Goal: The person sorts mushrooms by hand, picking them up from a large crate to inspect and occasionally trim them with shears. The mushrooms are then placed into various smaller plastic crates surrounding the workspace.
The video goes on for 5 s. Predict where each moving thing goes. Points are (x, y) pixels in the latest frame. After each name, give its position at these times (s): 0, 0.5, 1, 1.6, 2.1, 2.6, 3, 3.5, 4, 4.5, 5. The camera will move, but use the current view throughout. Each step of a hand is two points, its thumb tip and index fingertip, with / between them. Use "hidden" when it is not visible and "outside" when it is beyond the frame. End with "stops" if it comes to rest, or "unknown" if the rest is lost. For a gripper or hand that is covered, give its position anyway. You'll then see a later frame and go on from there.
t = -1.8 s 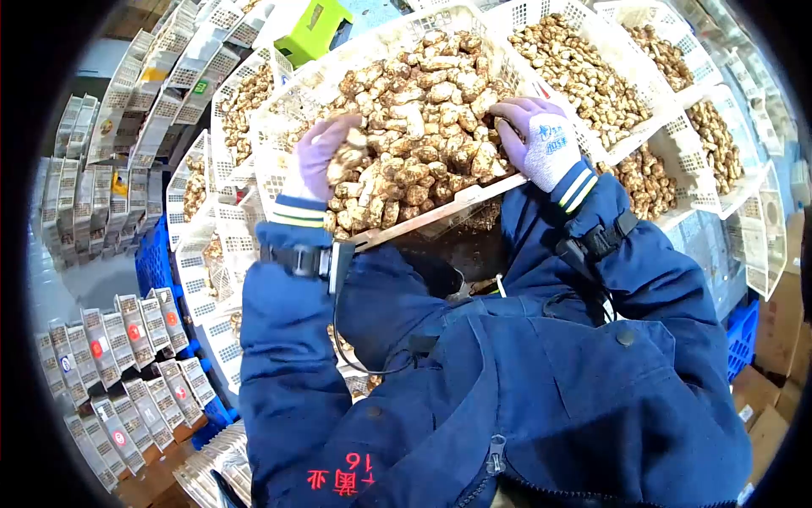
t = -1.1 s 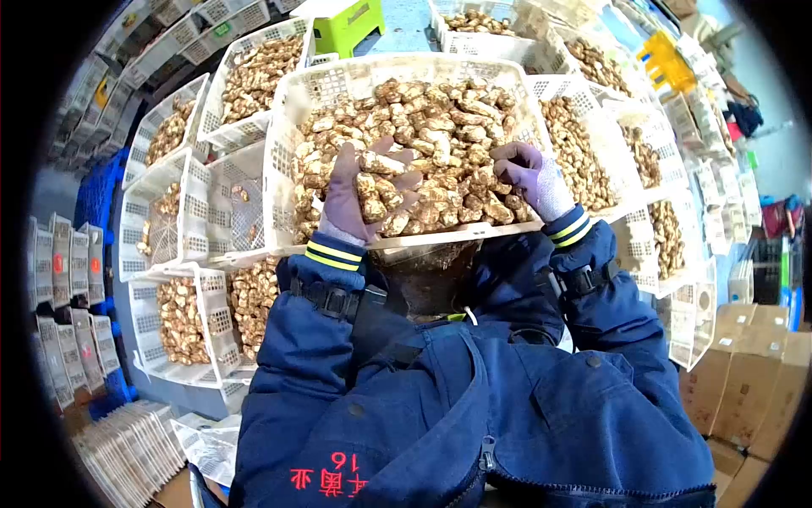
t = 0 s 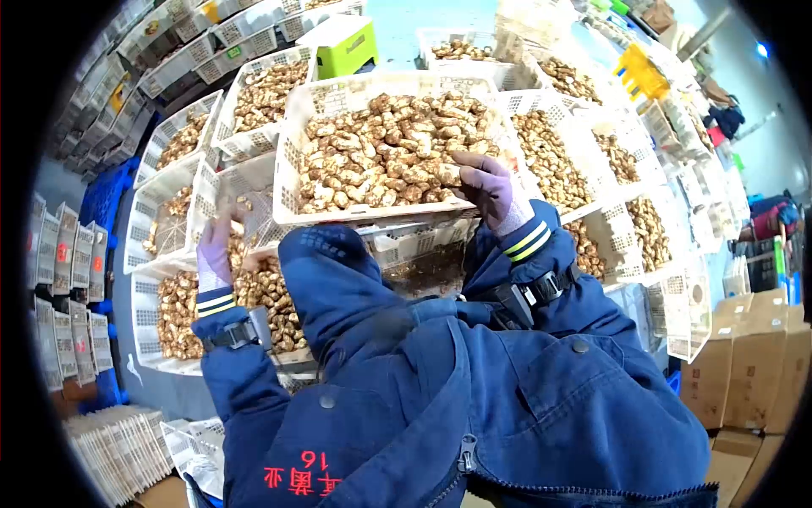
thick pale mushroom: (447, 174) (437, 187) (420, 179) hidden hidden hidden hidden hidden hidden hidden hidden
small pale mushroom: hidden hidden hidden hidden (419, 142) (362, 171) (360, 170) (360, 164) (354, 159) hidden hidden
long pale mushroom: hidden hidden hidden hidden hidden hidden hidden hidden (418, 117) (429, 129) (438, 150)
left hand: (231, 220)/(230, 209) (383, 205)/(399, 187) (424, 157)/(430, 154) (275, 136)/(271, 129) (361, 153)/(363, 135) (371, 148)/(375, 139) (357, 144)/(370, 138) (378, 156)/(377, 132) (350, 139)/(378, 129) (383, 162)/(382, 136) (359, 133)/(374, 134)
right hand: (463, 173)/(455, 155) (461, 186)/(448, 136) (515, 160)/(512, 137) (495, 138)/(486, 121) (433, 142)/(433, 116) (452, 104)/(447, 92) (457, 114)/(462, 109) (437, 137)/(441, 128) (427, 116)/(424, 113) (436, 124)/(429, 120) (446, 149)/(441, 151)

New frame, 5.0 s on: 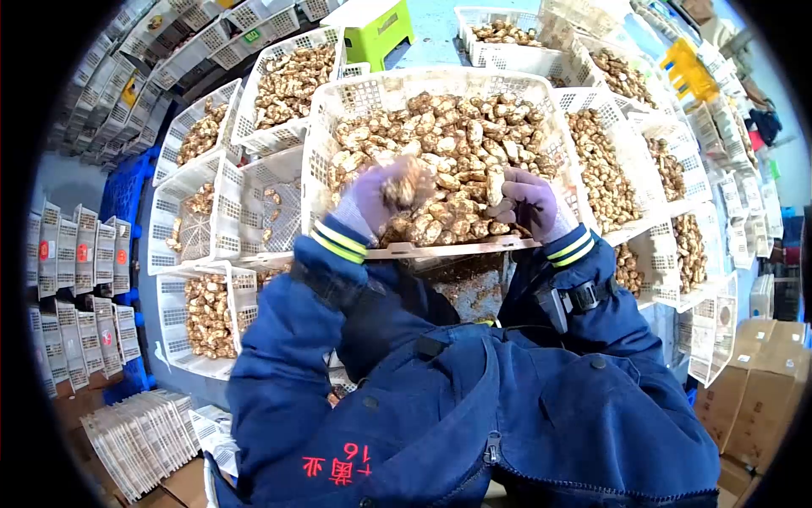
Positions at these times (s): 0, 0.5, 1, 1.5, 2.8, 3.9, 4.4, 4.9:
long pale mushroom: (495, 185) (451, 190) hidden hidden hidden hidden hidden hidden
handful of mushrooms: hidden hidden (352, 197) (368, 204) (373, 197) hidden hidden hidden
brown-capped mushroom: hidden hidden hidden hidden (440, 164) (432, 194) hidden hidden
left hand: (400, 161)/(418, 158) (435, 188)/(446, 175) (347, 182)/(350, 168) (361, 184)/(373, 165) (337, 168)/(381, 157) (436, 202)/(432, 183) (366, 119)/(368, 115) (474, 211)/(475, 193)
right hand: (505, 187)/(497, 186) (462, 186)/(451, 169) (434, 154)/(411, 138) (424, 135)/(430, 130) (454, 150)/(432, 159) (452, 207)/(429, 160) (542, 187)/(539, 162) (533, 197)/(528, 183)

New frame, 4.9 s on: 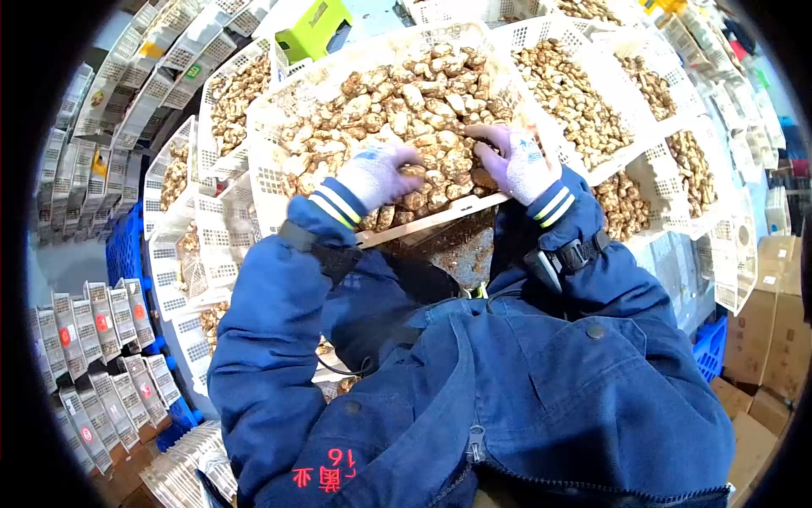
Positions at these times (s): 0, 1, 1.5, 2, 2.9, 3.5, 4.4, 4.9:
round pale mushroom: hidden hidden hidden hidden hidden (344, 136) (341, 139) (242, 305)
stubby brown mushroom: hidden hidden hidden hidden hidden (367, 111) (358, 104) (242, 263)
left hand: (420, 182)/(417, 162) (344, 144)/(351, 147) (245, 279)/(248, 268) (256, 167)/(251, 154) (414, 127)/(387, 122) (352, 101)/(373, 105) (348, 89)/(373, 98) (236, 272)/(247, 266)

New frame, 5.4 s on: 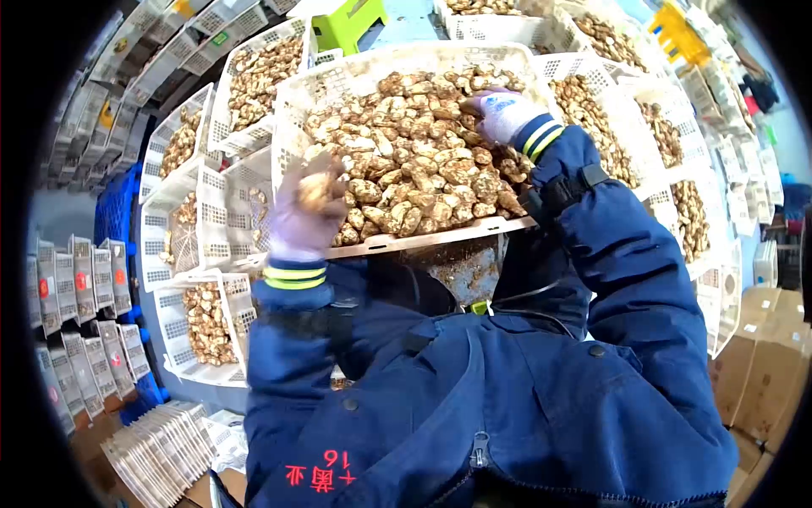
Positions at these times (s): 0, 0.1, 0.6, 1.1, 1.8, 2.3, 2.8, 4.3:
stubby brown mushroom: (317, 189) (361, 168) (389, 169) hidden hidden hidden hidden hidden
mottled brown mushroom: hidden hidden hidden (472, 133) (377, 203) (373, 205) (298, 215) (342, 203)
left hand: (304, 172)/(320, 160) (347, 145)/(366, 137) (364, 157)/(375, 132) (259, 169)/(245, 147) (383, 198)/(388, 162) (364, 183)/(377, 148) (296, 188)/(300, 168) (299, 161)/(362, 144)
right hand: (481, 128)/(470, 108) (469, 136)/(465, 121) (470, 134)/(467, 114) (486, 127)/(467, 114) (476, 158)/(472, 152) (459, 140)/(464, 132) (441, 204)/(428, 197) (409, 163)/(398, 138)

